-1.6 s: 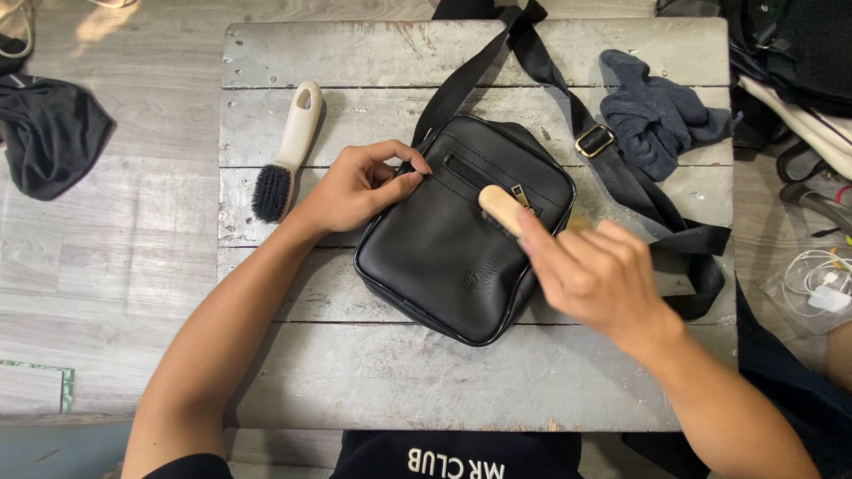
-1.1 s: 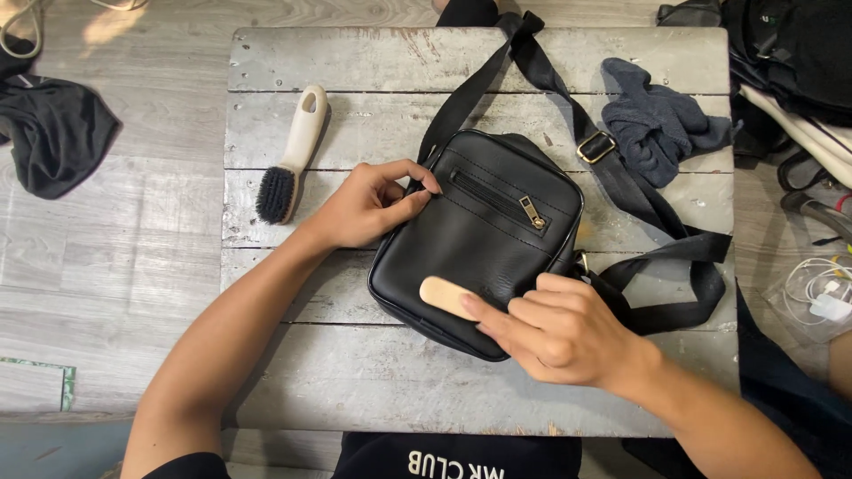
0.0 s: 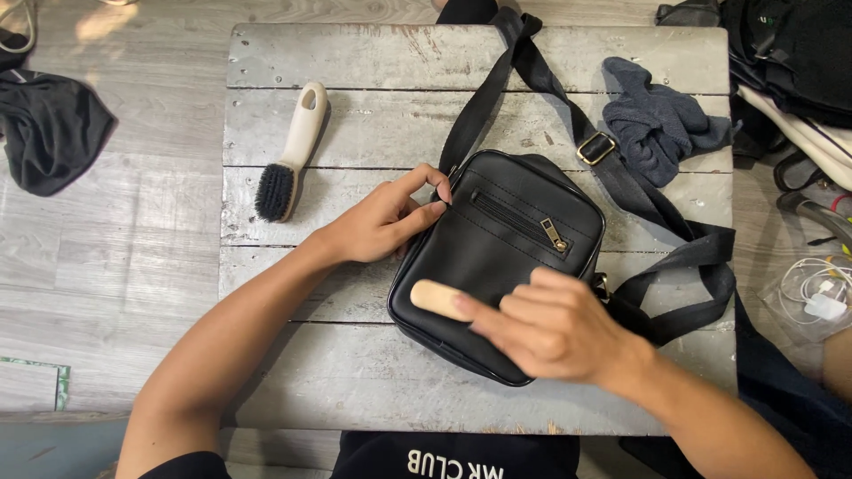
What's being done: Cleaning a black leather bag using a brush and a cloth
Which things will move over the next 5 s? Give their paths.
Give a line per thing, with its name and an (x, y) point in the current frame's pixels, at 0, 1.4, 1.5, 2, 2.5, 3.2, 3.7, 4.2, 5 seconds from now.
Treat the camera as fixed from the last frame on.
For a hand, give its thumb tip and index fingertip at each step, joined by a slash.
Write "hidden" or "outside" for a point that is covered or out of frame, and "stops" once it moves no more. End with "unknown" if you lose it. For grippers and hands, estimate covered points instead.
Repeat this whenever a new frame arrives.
black leather shoulder bag: (495, 266) (495, 265) (495, 264) (492, 268) (497, 265) (476, 246) (475, 243) (466, 232) (469, 235)
small wooden brush: (450, 303) (457, 318) (473, 285) (512, 232) (459, 316) (512, 228) (450, 315) (498, 250) (513, 230)
left hand: (433, 203)/(443, 196) (441, 225)/(413, 208) (439, 221)/(419, 207) (434, 229)/(417, 211) (435, 227)/(414, 212) (423, 200)/(410, 190) (421, 192)/(413, 183) (415, 181)/(405, 171) (418, 181)/(410, 170)
right hand: (482, 319)/(453, 298) (483, 336)/(459, 309) (504, 303)/(506, 307) (533, 255)/(520, 235) (487, 330)/(464, 310) (532, 240)/(519, 206) (484, 340)/(452, 314) (528, 262)/(502, 235) (536, 255)/(513, 227)

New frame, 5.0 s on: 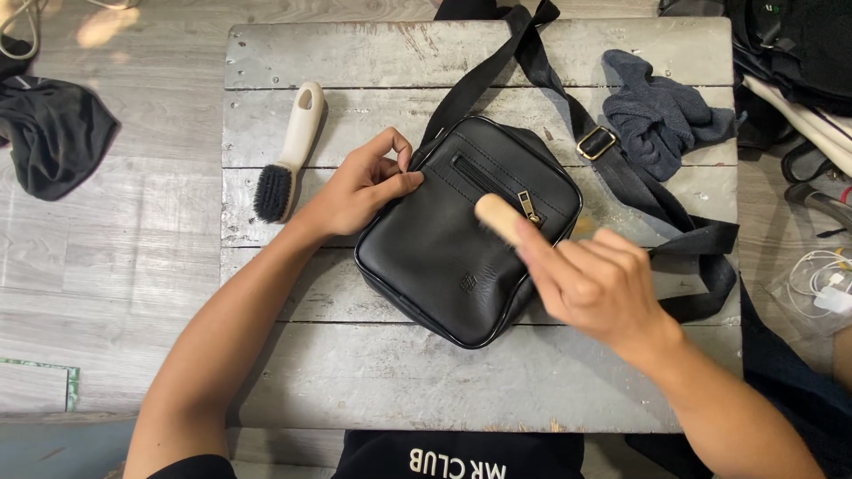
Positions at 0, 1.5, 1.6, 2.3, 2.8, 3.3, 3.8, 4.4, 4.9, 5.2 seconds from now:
black leather shoulder bag: (467, 232) (465, 232) (465, 231) (470, 238) (475, 287) (479, 288) (478, 288) (466, 279) stops
small wooden brush: (511, 225) (527, 201) (552, 171) (539, 179) (496, 221) (503, 212) (484, 241) (525, 202) (470, 266) (486, 237)
left hand: (415, 178)/(407, 167) (414, 179)/(409, 164) (412, 178)/(407, 165) (419, 203)/(414, 170) (437, 242)/(424, 219) (439, 245)/(423, 221) (442, 233)/(424, 220) (427, 216)/(411, 210) stops
right hand: (535, 250)/(512, 223) (546, 212)/(534, 188) (564, 197)/(553, 168) (555, 205)/(542, 178) (524, 243)/(499, 218) (528, 231)/(512, 203) (508, 267)/(487, 242) (549, 226)/(525, 201) (500, 288)/(473, 267) (512, 261)/(485, 237)

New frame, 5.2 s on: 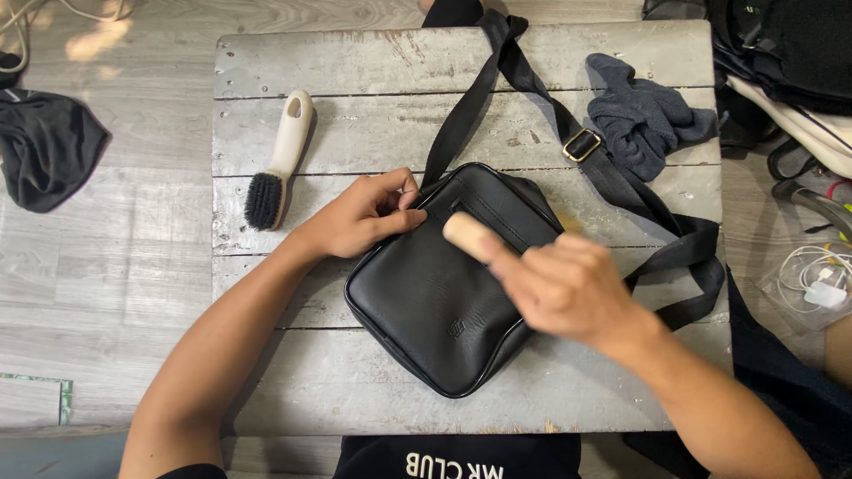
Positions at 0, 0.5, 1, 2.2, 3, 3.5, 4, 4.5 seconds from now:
black leather shoulder bag: (455, 279) (455, 279) (455, 280) (440, 261) (437, 245) (437, 248) (437, 248) (458, 264)
small wooden brush: (478, 241) (479, 245) (512, 208) (508, 232) (498, 259) (514, 231) (527, 191) (484, 242)
left hand: (418, 217)/(402, 212) (419, 215)/(401, 212) (417, 216)/(400, 214) (399, 201)/(385, 190) (391, 189)/(377, 181) (391, 192)/(377, 184) (390, 193)/(380, 185) (407, 214)/(396, 207)
right hand: (504, 263)/(477, 240) (512, 261)/(478, 239) (535, 233)/(514, 203) (530, 241)/(514, 209) (524, 267)/(493, 240) (539, 234)/(509, 210) (547, 215)/(524, 187) (509, 262)/(486, 242)

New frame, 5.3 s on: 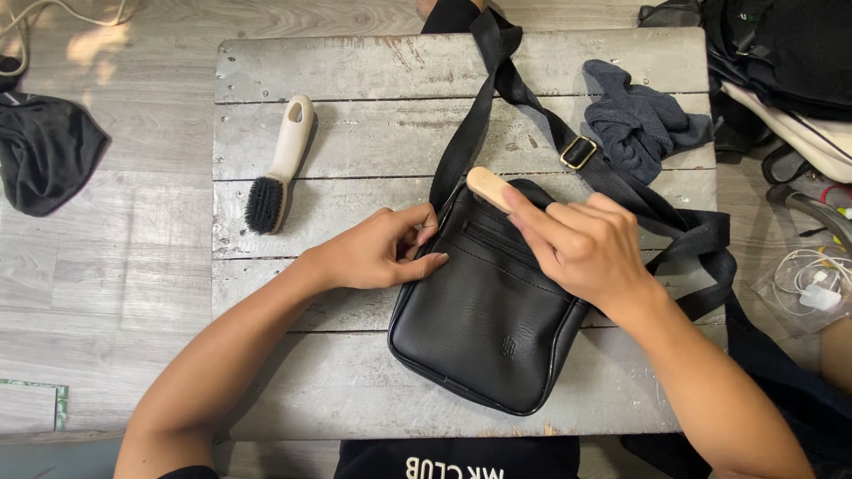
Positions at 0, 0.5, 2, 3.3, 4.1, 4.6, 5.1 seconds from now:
black leather shoulder bag: (485, 297) (485, 296) (483, 298) (483, 297) (472, 289) (455, 273) (452, 275)
small wooden brush: (499, 194) (484, 233) (470, 244) (487, 250) (525, 203) (481, 257) (511, 221)
left hand: (436, 261)/(418, 246) (437, 260)/(416, 242) (435, 261)/(413, 243) (432, 257)/(414, 242) (425, 233)/(405, 225) (410, 217)/(392, 212) (407, 217)/(387, 214)
right hand: (520, 220)/(500, 192) (514, 254)/(486, 232) (499, 268)/(471, 244) (516, 270)/(487, 249) (547, 228)/(531, 206) (503, 277)/(480, 263) (538, 240)/(526, 235)

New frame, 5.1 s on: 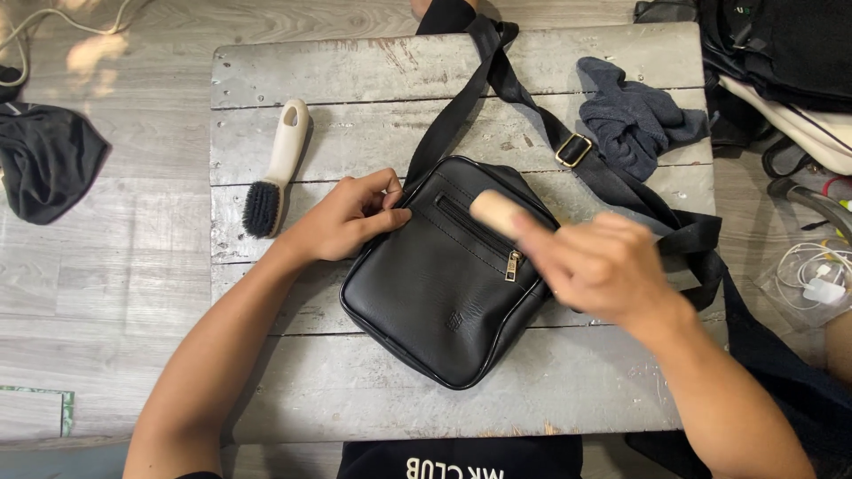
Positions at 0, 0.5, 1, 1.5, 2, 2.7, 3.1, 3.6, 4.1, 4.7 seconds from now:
black leather shoulder bag: (449, 273) (437, 255) (432, 245) (431, 246) (448, 259) (471, 291) stops
small wooden brush: (507, 218) (528, 199) (509, 234) (506, 220) (513, 196) (492, 204) (468, 239) (500, 196) (474, 247) (479, 250)
left hand: (403, 215)/(383, 213) (389, 199)/(367, 197) (383, 189)/(361, 191) (382, 193)/(361, 195) (399, 210)/(378, 210) (428, 240)/(404, 238) stops
right hand: (534, 236)/(522, 232) (552, 213)/(534, 188) (538, 251)/(508, 231) (533, 222)/(507, 204) (534, 221)/(518, 192) (515, 231)/(487, 201) (495, 262)/(470, 238) (521, 222)/(500, 192) (502, 266)/(477, 248) (506, 272)/(482, 255)

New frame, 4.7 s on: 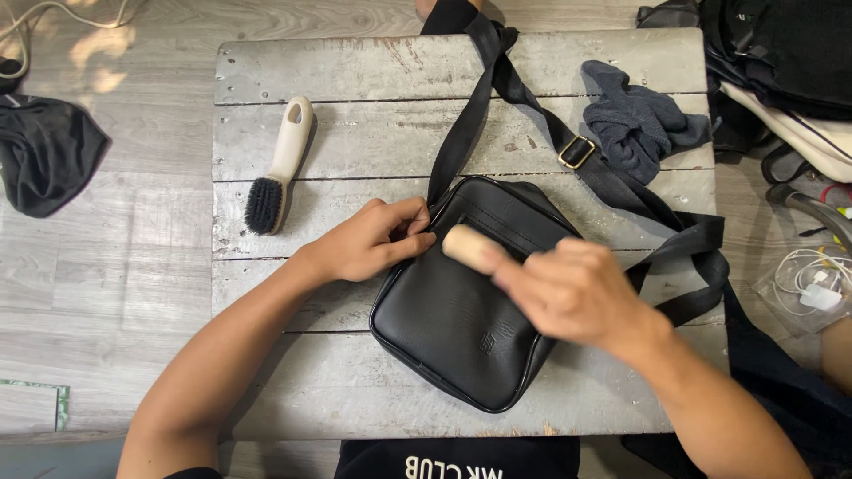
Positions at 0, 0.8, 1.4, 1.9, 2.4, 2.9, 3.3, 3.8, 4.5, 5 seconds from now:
black leather shoulder bag: (471, 293) (462, 285) (460, 285) (458, 285) (459, 284) (450, 269) (443, 263) (430, 256) stops
small wooden brush: (478, 251) (473, 262) (486, 241) (476, 254) (510, 206) (483, 247) (475, 266) (523, 209) (522, 223) (505, 241)
left hand: (428, 241)/(407, 239) (415, 226)/(397, 224) (415, 227)/(397, 227) (415, 227)/(397, 227) (415, 228)/(397, 226) (405, 209)/(387, 204) (397, 205)/(378, 199) (385, 199)/(366, 195) stops
right hand: (505, 273)/(481, 256) (500, 280)/(475, 263) (512, 263)/(486, 245) (504, 266)/(480, 247) (533, 229)/(512, 202) (508, 269)/(481, 249) (504, 281)/(480, 266) (546, 220)/(528, 193) (549, 233)/(519, 212) (534, 251)/(502, 232)

